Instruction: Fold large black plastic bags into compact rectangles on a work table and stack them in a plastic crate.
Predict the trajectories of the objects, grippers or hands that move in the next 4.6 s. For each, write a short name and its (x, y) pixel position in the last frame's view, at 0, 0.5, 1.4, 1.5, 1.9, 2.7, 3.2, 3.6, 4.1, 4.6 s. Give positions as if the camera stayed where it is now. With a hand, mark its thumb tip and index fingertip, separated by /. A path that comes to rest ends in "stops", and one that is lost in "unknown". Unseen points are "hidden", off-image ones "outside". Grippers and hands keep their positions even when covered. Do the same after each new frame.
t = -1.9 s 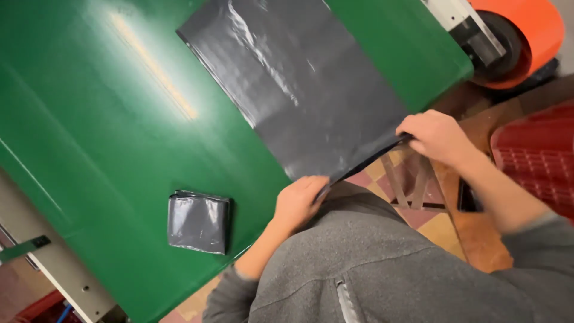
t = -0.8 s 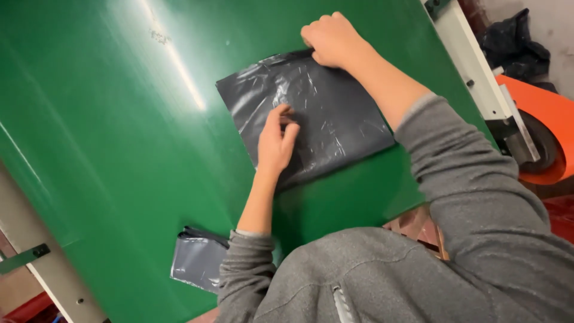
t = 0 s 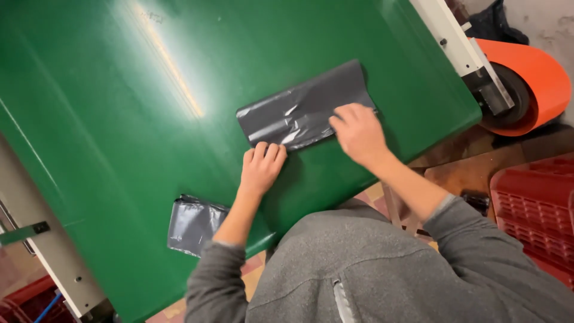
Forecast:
black plastic bag: (305, 108) (347, 157) (312, 232) (268, 265) (233, 274) outside outside outside outside outside
left hand: (282, 153)/(278, 144) (333, 133)/(341, 156) (297, 258)/(281, 255) (249, 279)/(231, 279) (215, 267)/(198, 266) outside outside outside outside unknown
right hand: (336, 131)/(332, 121) (357, 188)/(346, 181) (327, 225)/(329, 198) (293, 260)/(294, 230) (252, 275)/(251, 248) outside outside outside outside (236, 311)/(223, 298)

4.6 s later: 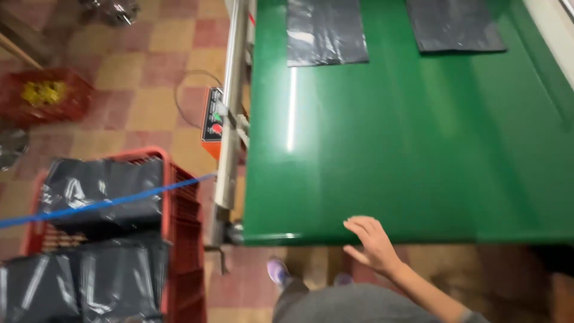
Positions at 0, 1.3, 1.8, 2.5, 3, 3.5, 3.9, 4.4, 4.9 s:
black plastic bag: (326, 31) (344, 191) (368, 163) (364, 124) (359, 135) (380, 162) (391, 170) (396, 203) (396, 203)
black plastic bag: (455, 24) (455, 24) (455, 24) (455, 24) (455, 24) (455, 24) (455, 24) (455, 24) (548, 178)
right hand: (344, 250)/(344, 225) (397, 274)/(389, 259) (435, 192)/(434, 181) (393, 90)/(397, 77) (395, 153)/(393, 150) (354, 210)/(352, 181) (386, 194)/(380, 192) (485, 265)/(497, 242) (558, 298)/outside

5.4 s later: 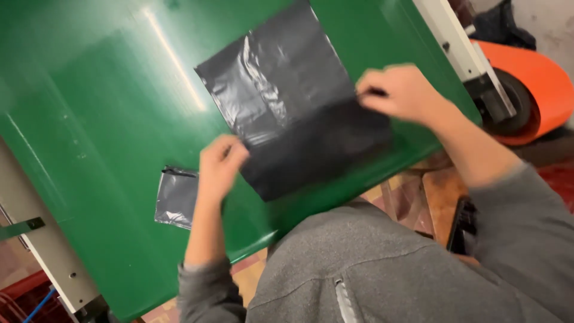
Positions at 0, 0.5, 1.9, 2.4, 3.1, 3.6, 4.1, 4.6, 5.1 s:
black plastic bag: (294, 108) (281, 98) (313, 139) (361, 148) (373, 174) (245, 227) (252, 258) outside outside
left hand: (245, 149)/(244, 149) (203, 68)/(198, 70) (283, 184)/(279, 180) (325, 139)/(331, 158) (350, 191)/(336, 188) (220, 225)/(208, 226) (231, 252)/(219, 249) outside outside
right hand: (363, 104)/(364, 94) (282, 37)/(278, 12) (343, 164)/(335, 153) (374, 182)/(368, 176) (373, 179)/(380, 167) (258, 231)/(263, 201) (251, 257)/(237, 235) outside outside

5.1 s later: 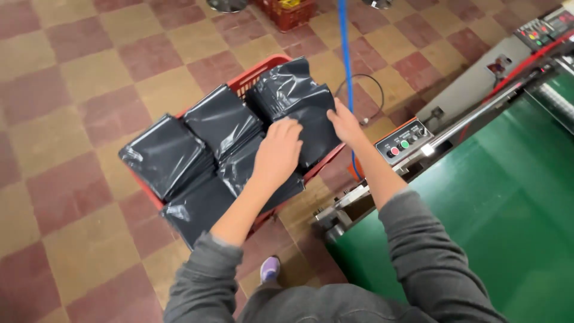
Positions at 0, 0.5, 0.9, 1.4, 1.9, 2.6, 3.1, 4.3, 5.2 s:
black plastic bag: (312, 126) (306, 127) (366, 129) (366, 129) (366, 129) (366, 129) (366, 129) (366, 129) hidden
black plastic bag: hidden hidden outside outside outside outside (514, 319) (523, 304) (479, 321)
left hand: (300, 145)/(300, 130) (320, 138)/(312, 112) (325, 131)/(322, 119) (495, 316)/(507, 295) outside/(469, 296) outside (510, 260)/(508, 252) (478, 267)/(481, 239) (479, 299)/(465, 283)
right hand: (328, 111)/(330, 100) (317, 131)/(315, 118) (398, 279)/(403, 261) outside outside outside outside outside outside

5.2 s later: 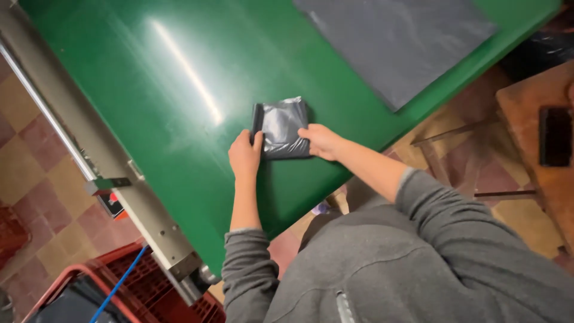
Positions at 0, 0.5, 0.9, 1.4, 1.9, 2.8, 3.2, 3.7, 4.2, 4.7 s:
black plastic bag: (283, 129) (276, 165) (276, 165) (276, 165) (276, 165) (276, 165) (276, 165) (276, 165) (276, 165) hidden
black plastic bag: (395, 40) (395, 40) (402, 20) (362, 64) (354, 63) (421, 115) (445, 132) (473, 104) (466, 104) (337, 181)
left hand: (260, 131)/(249, 141) (412, 141)/(405, 110) (412, 136)/(406, 133) (296, 71)/(297, 75) (287, 59)/(271, 59) (369, 147)/(340, 133) (388, 173)/(389, 163) (429, 95)/(442, 119) (442, 105)/(426, 106) (318, 179)/(303, 184)
right hand: (300, 129)/(294, 131) (424, 119)/(420, 84) (476, 114)/(474, 90) (374, 6)/outside (338, 15)/outside (445, 126)/(444, 123) (464, 152)/(455, 143) (481, 144)/(472, 141) (476, 109)/(474, 111) (355, 176)/(354, 151)

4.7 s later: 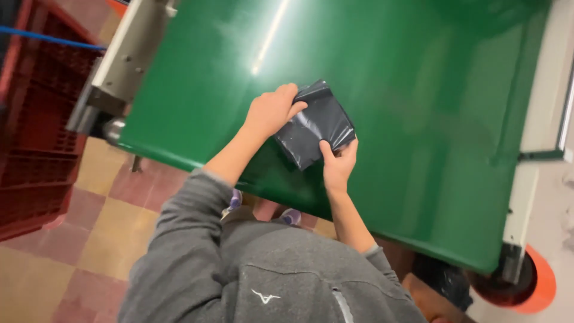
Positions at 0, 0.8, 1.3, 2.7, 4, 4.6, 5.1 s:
black plastic bag: (316, 126) (265, 160) outside outside hidden hidden hidden
black plastic bag: hidden hidden hidden outside (246, 137) (260, 114) (259, 106)
left hand: (309, 106)/(295, 97) (258, 148)/(252, 132) outside (18, 137)/(10, 121) (181, 195)/(184, 188) (243, 38)/(239, 35) (256, 93)/(261, 85)
right hand: (324, 143)/(345, 130) (266, 154)/(279, 120) (17, 114)/(18, 98) (187, 172)/(191, 151) (273, 219)/(274, 212) (307, 85)/(314, 80) (302, 82)/(304, 76)

